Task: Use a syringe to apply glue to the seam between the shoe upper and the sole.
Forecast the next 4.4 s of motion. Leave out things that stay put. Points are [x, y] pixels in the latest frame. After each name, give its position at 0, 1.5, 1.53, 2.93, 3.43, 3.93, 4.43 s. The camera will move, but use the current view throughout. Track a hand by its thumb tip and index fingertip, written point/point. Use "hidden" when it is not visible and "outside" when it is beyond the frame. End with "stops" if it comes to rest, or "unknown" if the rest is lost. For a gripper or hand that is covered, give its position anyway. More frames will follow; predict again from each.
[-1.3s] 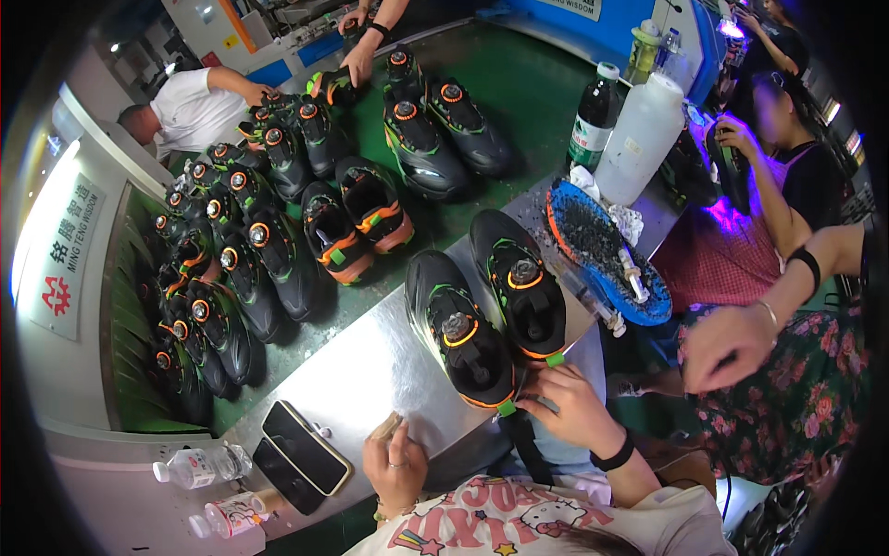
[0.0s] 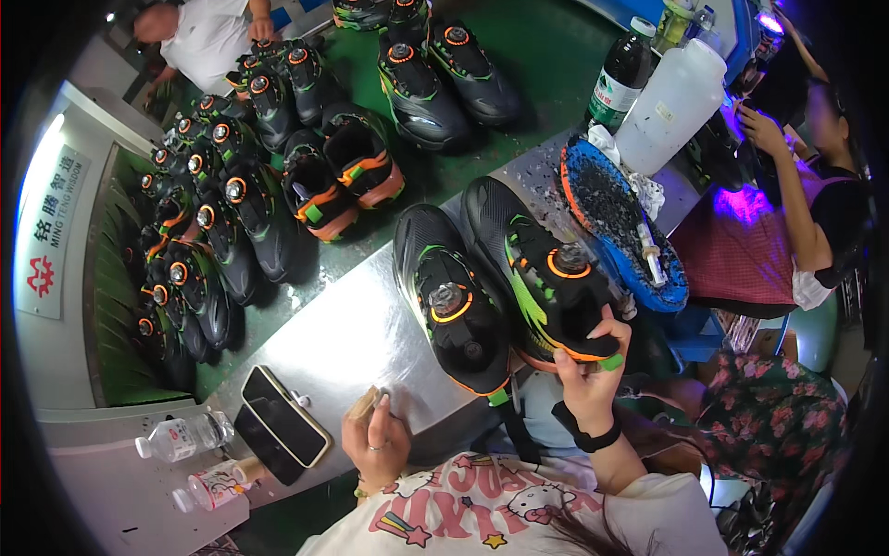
black sneaker with green and orange trim: [542, 275] [542, 338] [540, 343] [524, 399] [526, 394] [537, 399] [507, 361]
left hand: [384, 416]/[383, 398] [396, 407]/[369, 394] [419, 417]/[395, 404] [545, 517]/[558, 484] [569, 461]/[588, 472] [574, 433]/[601, 429] [549, 425]/[567, 395]
right hand: [546, 351]/[584, 333] [576, 394]/[622, 324] [576, 397]/[621, 327] [560, 383]/[512, 353] [576, 365]/[560, 357] [573, 360]/[571, 353] [606, 328]/[595, 323]

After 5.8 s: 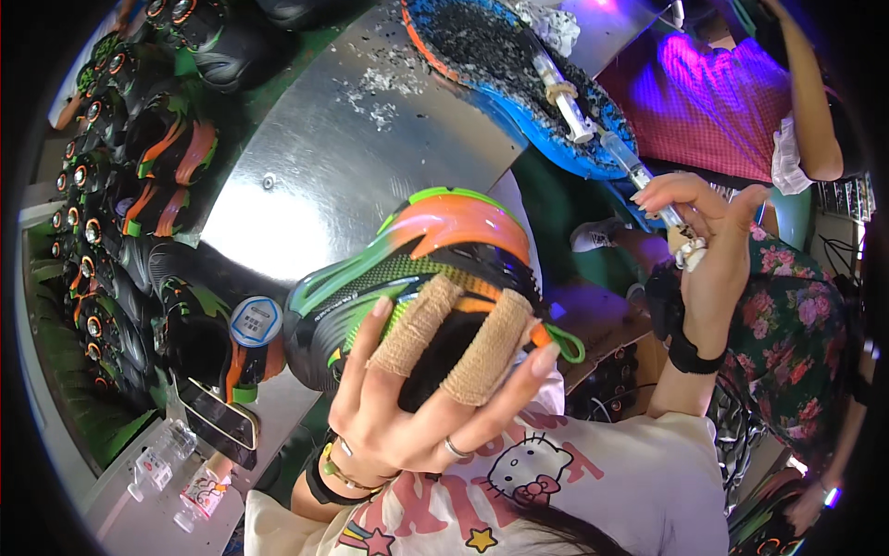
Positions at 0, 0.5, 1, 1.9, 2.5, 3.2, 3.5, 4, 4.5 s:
black sneaker with green and orange trim: [417, 285] [428, 293] [437, 307] [441, 291] [428, 214] [301, 314] [357, 376] [362, 390] [410, 358]
clear glue syringe with yellow tip: [646, 183] [691, 193] [654, 263] [673, 264] [588, 238] [674, 169] [664, 235] [707, 380] [648, 221]
left hand: [478, 365]/[538, 356] [522, 403]/[548, 365] [504, 428]/[544, 379] [517, 419]/[549, 371] [382, 308]/[281, 269] [302, 421]/[139, 301] [364, 455]/[182, 317] [420, 454]/[205, 415] [416, 446]/[259, 355]
right hand: [768, 187]/[652, 208] [779, 169]/[676, 207] [829, 263]/[709, 286] [824, 156]/[752, 273] [756, 208]/[684, 300] [816, 323]/[731, 300] [620, 550]/[575, 343] [463, 555]/[474, 413] outside/[543, 471]

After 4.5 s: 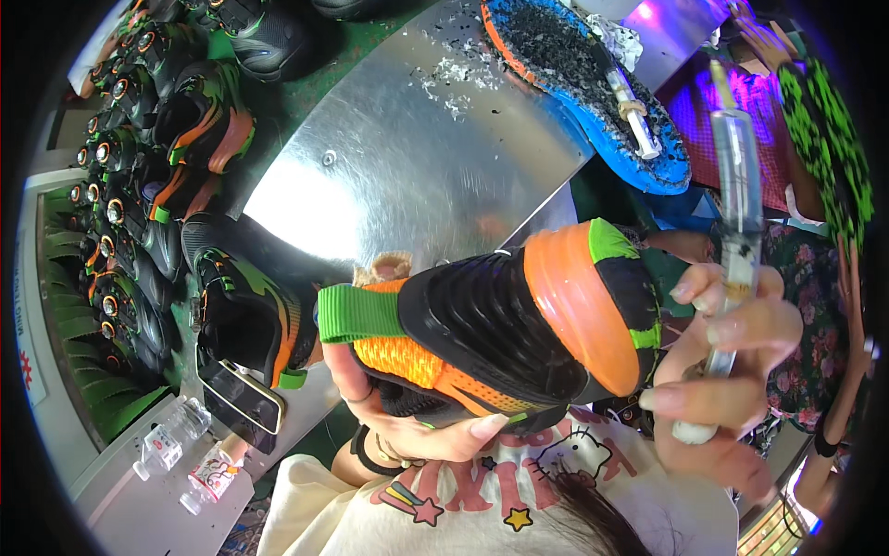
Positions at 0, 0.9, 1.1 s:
black sneaker with green and orange trim: [493, 327] [489, 306] [503, 303]
clear glue syringe with yellow tip: [739, 195] [702, 210] [708, 215]
left hand: [485, 421]/[326, 317] [500, 374]/[407, 338] [499, 384]/[403, 380]
right hand: [721, 523]/[641, 424] [799, 262]/[709, 258] [810, 277]/[729, 271]

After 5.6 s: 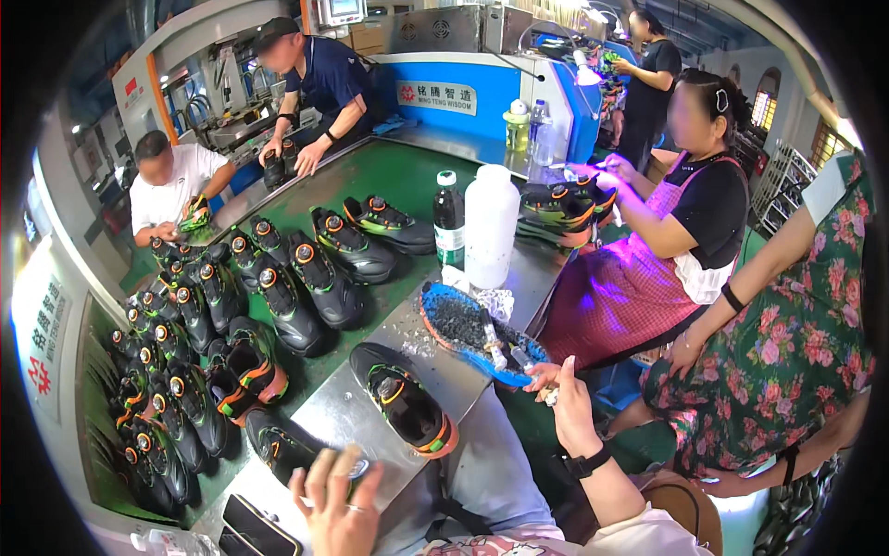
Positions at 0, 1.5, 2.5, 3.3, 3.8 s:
black sneaker with green and orange trim: [289, 448] [295, 453] [467, 475] stops
clear glue syringe with yellow tip: [535, 373] [550, 388] [554, 390] [554, 379] [561, 466]
left hand: [366, 495]/[363, 467] [301, 473]/[343, 450] [481, 501]/[429, 479] [467, 507]/[467, 499] [476, 502]/[479, 498]
right hand: [572, 358]/[534, 385] [598, 382]/[558, 407] [598, 371]/[559, 399] [613, 373]/[577, 400] [607, 436]/[592, 476]

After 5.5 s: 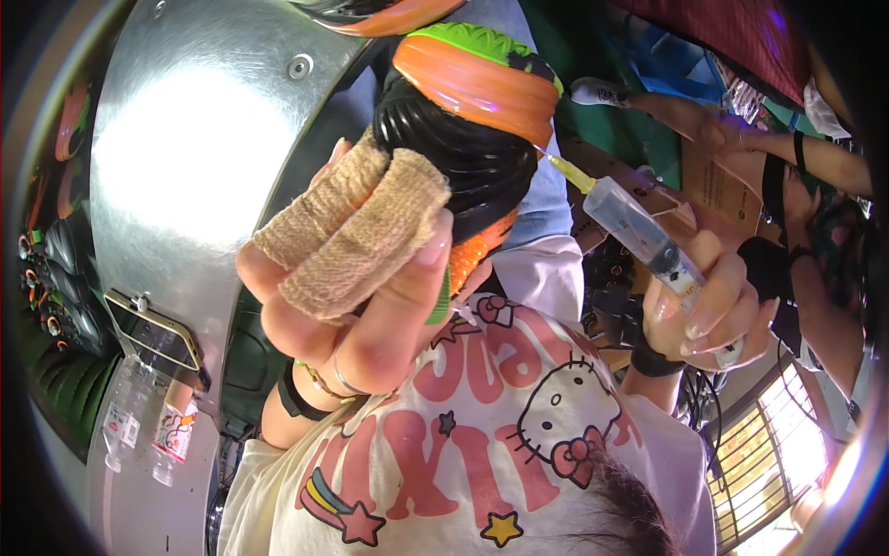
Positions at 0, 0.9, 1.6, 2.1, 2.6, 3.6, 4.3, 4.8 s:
black sneaker with green and orange trim: [458, 153] [570, 239] [312, 256] [128, 193] [201, 133] [129, 190] [222, 217] [258, 222]
clear glue syringe with yellow tip: [642, 239] [760, 129] [771, 96] hidden hidden hidden hidden hidden
syringe with black liquid and white plunger: hidden hidden hidden hidden hidden hidden [755, 36] [554, 223]
left hand: [462, 214]/[441, 212] [546, 356]/[601, 394] [564, 489]/[615, 504] [323, 282]/[365, 220] [382, 281]/[371, 237] [190, 373]/[174, 346] [213, 338]/[208, 294] [251, 333]/[261, 324]
right hand: [763, 315]/[688, 362] [816, 271]/[767, 273] [822, 262]/[751, 195] unknown

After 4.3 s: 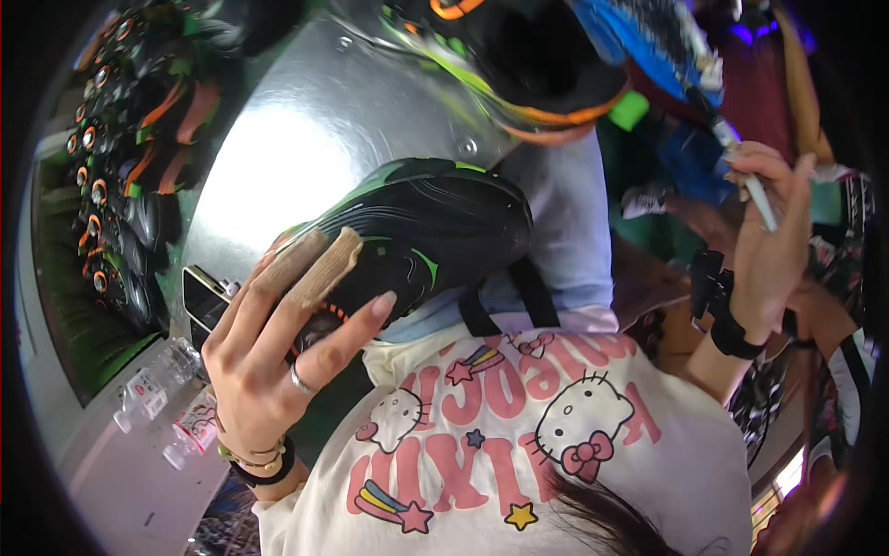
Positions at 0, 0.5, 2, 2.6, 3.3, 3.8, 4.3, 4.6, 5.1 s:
black sneaker with green and orange trim: [507, 56] [507, 56] [507, 56] [507, 56] [507, 56] [507, 56] [466, 29] [449, 109] [455, 109]
black sneaker with green and orange trim: [396, 243] [409, 257] [413, 257] [509, 298] [487, 251] [217, 173] [210, 189] stops
syringe with black liquid and white plunger: [733, 150] [613, 281] [622, 283] [743, 227] [737, 213] [731, 168] [732, 156] [717, 151] [712, 113]
left hand: [341, 338]/[386, 292] [375, 343]/[410, 328] [391, 333]/[424, 320] [438, 419]/[427, 440] [410, 381]/[401, 405] [226, 212]/[162, 175] [560, 91]/[588, 0] [436, 193]/[465, 141] [466, 207]/[493, 159]
right hand: [803, 174]/[737, 162] [743, 312]/[665, 379] [739, 299]/[672, 358] [786, 327]/[737, 291] [787, 290]/[728, 271] [788, 233]/[727, 182] [795, 237]/[731, 183] [781, 221]/[723, 180] [783, 185]/[721, 147]

